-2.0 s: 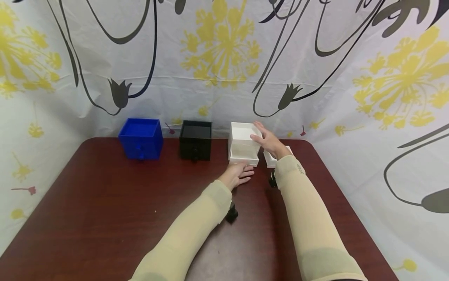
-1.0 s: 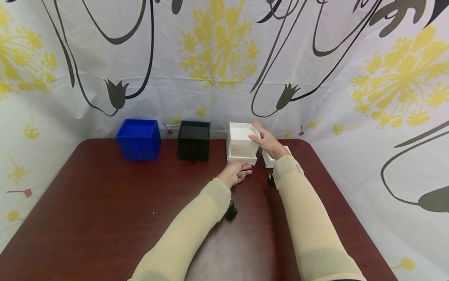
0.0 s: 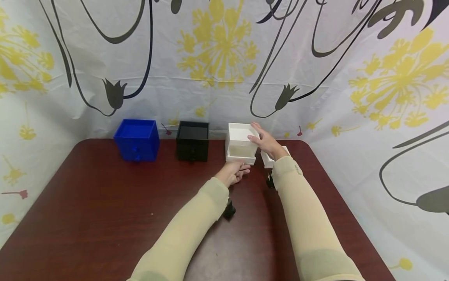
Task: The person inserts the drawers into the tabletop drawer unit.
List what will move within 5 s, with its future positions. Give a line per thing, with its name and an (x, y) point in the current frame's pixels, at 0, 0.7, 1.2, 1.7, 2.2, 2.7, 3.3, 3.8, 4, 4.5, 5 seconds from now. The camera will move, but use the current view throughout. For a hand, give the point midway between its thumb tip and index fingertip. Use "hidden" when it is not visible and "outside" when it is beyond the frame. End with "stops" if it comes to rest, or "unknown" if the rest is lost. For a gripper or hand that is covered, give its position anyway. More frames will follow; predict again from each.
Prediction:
left hand: (248, 161) (248, 160) (248, 159) (248, 159) (248, 158) (247, 157) (247, 159) (240, 147) (238, 132) stops
right hand: (253, 130) (254, 130) (254, 130) (254, 130) (254, 129) (254, 130) (254, 130) (254, 130) (254, 130) (254, 132) (272, 135)

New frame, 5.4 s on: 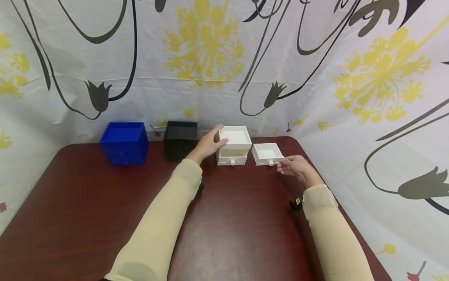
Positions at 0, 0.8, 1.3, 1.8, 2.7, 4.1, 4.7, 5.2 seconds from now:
small white drawer with knob: (268, 154) (267, 154) (268, 153) (266, 158) (244, 168) (235, 162) stops
right hand: (283, 160) (272, 162) (271, 163) (270, 168) (249, 179) (239, 173) stops

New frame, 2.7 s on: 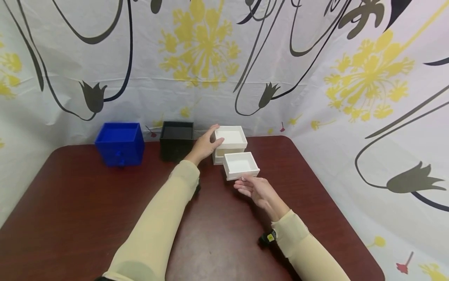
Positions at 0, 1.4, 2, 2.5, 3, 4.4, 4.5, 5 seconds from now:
small white drawer with knob: (241, 165) (232, 159) stops
right hand: (245, 177) (235, 172) (234, 169) (234, 169) (234, 168) stops

